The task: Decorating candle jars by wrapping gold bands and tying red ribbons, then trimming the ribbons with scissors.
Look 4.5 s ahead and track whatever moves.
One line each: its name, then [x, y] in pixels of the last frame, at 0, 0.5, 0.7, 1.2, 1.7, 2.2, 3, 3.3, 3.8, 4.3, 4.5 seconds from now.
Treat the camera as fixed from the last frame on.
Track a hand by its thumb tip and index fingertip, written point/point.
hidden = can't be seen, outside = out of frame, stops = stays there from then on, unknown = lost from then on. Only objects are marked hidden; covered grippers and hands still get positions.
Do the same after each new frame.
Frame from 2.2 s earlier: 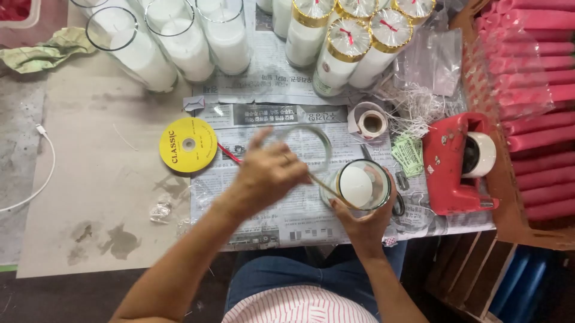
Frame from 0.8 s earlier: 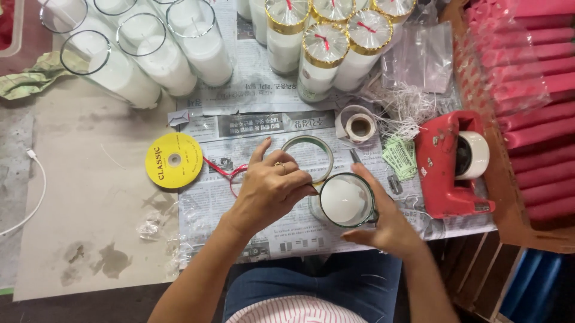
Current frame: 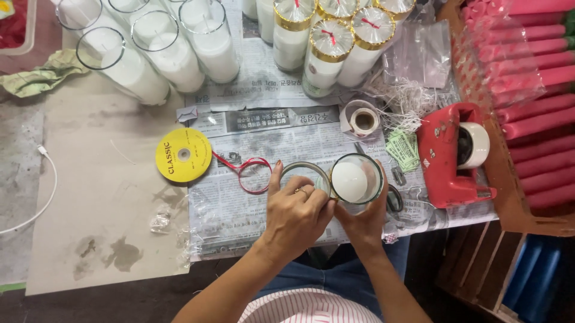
white candle in glass jar: [355, 180] [350, 184] [351, 185] [350, 186] [349, 187] stops
gold tape roll: [304, 184] [284, 127] [307, 120] [329, 134] [318, 139] [320, 143] [326, 140] [325, 140] [277, 125] [269, 142] [269, 142]
black-handled scissors: [388, 190] [388, 190] [388, 190] [388, 190] [379, 182] [422, 163] [351, 168] [356, 166] [388, 148] [374, 198] [375, 195]
left hand: [334, 199]/[320, 204] [294, 155]/[283, 155] [315, 145]/[306, 143] [333, 157]/[327, 154] [329, 160]/[321, 163] [318, 165]/[313, 171] [311, 156]/[314, 168] [315, 158]/[318, 167] [277, 139]/[278, 148] [344, 216]/[330, 164] [351, 220]/[334, 162]
right hand: [326, 200]/[375, 165] [326, 203]/[371, 166] [329, 205]/[370, 165] [342, 218]/[360, 158] [382, 204]/[387, 188] [440, 199]/[435, 167] [379, 175]/[395, 169] [387, 172]/[387, 169] [409, 170]/[413, 171] [366, 203]/[371, 190] [414, 208]/[415, 195]

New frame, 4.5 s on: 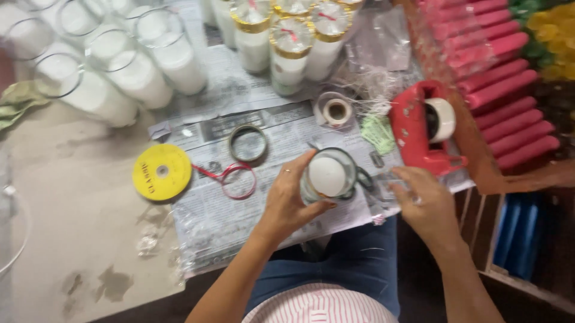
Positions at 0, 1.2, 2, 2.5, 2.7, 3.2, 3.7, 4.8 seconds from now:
left hand: [336, 204]/[311, 151] [302, 199]/[263, 158] [401, 227]/[387, 209] [363, 220]/[359, 221] [348, 221]/[346, 222] [308, 189]/[307, 187] [307, 188]/[306, 186] [302, 163]/[302, 165]
right hand: [395, 184]/[395, 171] [440, 182]/[442, 179] [405, 207]/[404, 224] [407, 223]/[372, 205] [368, 223]/[364, 215] [347, 198]/[350, 195] [346, 196]/[349, 193] [359, 183]/[365, 176]

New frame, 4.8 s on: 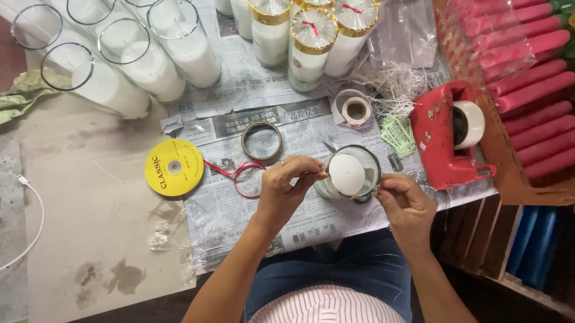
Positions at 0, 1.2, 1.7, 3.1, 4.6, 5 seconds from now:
white candle in glass jar: [349, 173] [349, 170] [330, 161] [330, 164] [335, 165] [335, 165]
left hand: [321, 168]/[321, 172] [337, 195]/[335, 188] [353, 177]/[339, 184] [335, 197]/[319, 133] [329, 213]/[324, 209] [317, 193]/[314, 193]
right hand: [378, 190]/[385, 183] [350, 197]/[354, 193] [497, 155]/[497, 147] [456, 213]/[447, 208] [358, 208]/[358, 204] [354, 197]/[356, 197]

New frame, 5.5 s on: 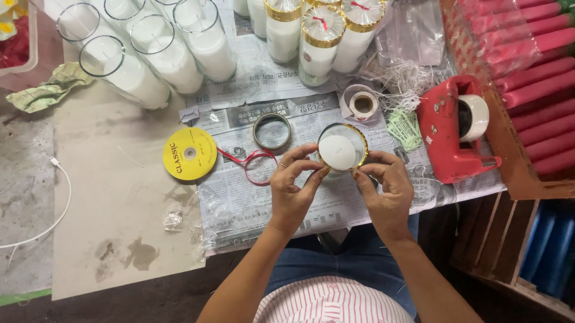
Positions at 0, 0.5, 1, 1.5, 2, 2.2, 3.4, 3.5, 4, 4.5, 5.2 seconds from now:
left hand: [328, 168]/[322, 167] [322, 163]/[317, 162] [335, 175]/[344, 173] [335, 161]/[331, 165] [354, 168]/[342, 170] [351, 178]/[338, 156] [341, 188]/[322, 131] [350, 186]/[317, 132] [337, 200]/[333, 198] [330, 194]/[330, 191] [325, 181]/[321, 178]
right hand: [357, 172]/[362, 167] [366, 164]/[374, 154] [356, 177]/[353, 173] [350, 170]/[347, 168] [494, 149]/[496, 145] [479, 145]/[475, 146] [437, 204]/[426, 205] [404, 200]/[392, 202] [359, 193]/[350, 203] [360, 217]/[351, 185] [356, 183]/[359, 182]

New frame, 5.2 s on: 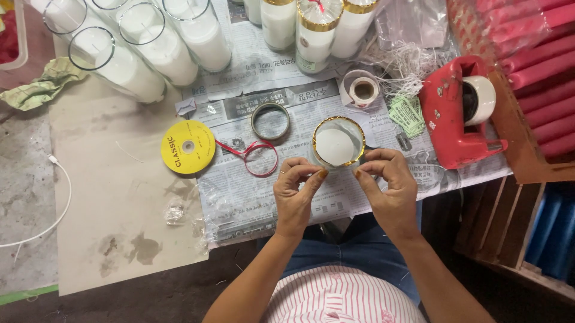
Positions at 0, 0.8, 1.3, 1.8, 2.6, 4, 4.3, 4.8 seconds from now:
left hand: [326, 170]/[322, 167] [314, 158]/[307, 157] [332, 168]/[336, 163] [334, 159]/[330, 162] [286, 167]/[288, 159] [341, 188]/[333, 191] [337, 192]/[333, 198] [329, 196]/[326, 197]
right hand: [358, 171]/[361, 170] [358, 160]/[367, 150] [343, 171]/[341, 168] [345, 169]/[344, 159] [512, 158]/[513, 161] [359, 181]/[355, 192] [406, 198]/[369, 173] [356, 188]/[355, 184]

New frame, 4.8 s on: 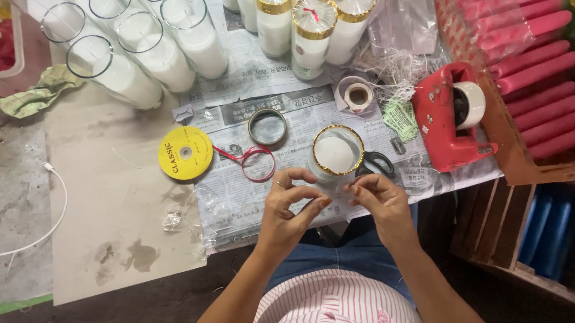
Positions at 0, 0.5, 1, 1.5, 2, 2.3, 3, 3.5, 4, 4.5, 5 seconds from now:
clear plastic wrapper: hidden hidden hidden hidden hidden hidden [405, 6] [411, 24] outside outside outside
left hand: [327, 199]/[324, 200] [320, 194]/[316, 188] [319, 173]/[316, 171] [323, 171]/[318, 169] [307, 164]/[306, 164] [319, 162]/[333, 162] [314, 178]/[309, 155] [272, 175]/[271, 161] [274, 167]/[274, 153] [273, 185]/[277, 171] [267, 182]/[268, 164]
right hand: [354, 190]/[352, 187] [349, 191]/[350, 188] [347, 179]/[350, 177] [348, 174]/[370, 166] [365, 182]/[365, 182] [344, 172]/[342, 168] [420, 58]/[409, 60] [395, 48]/[391, 48] outside outside outside

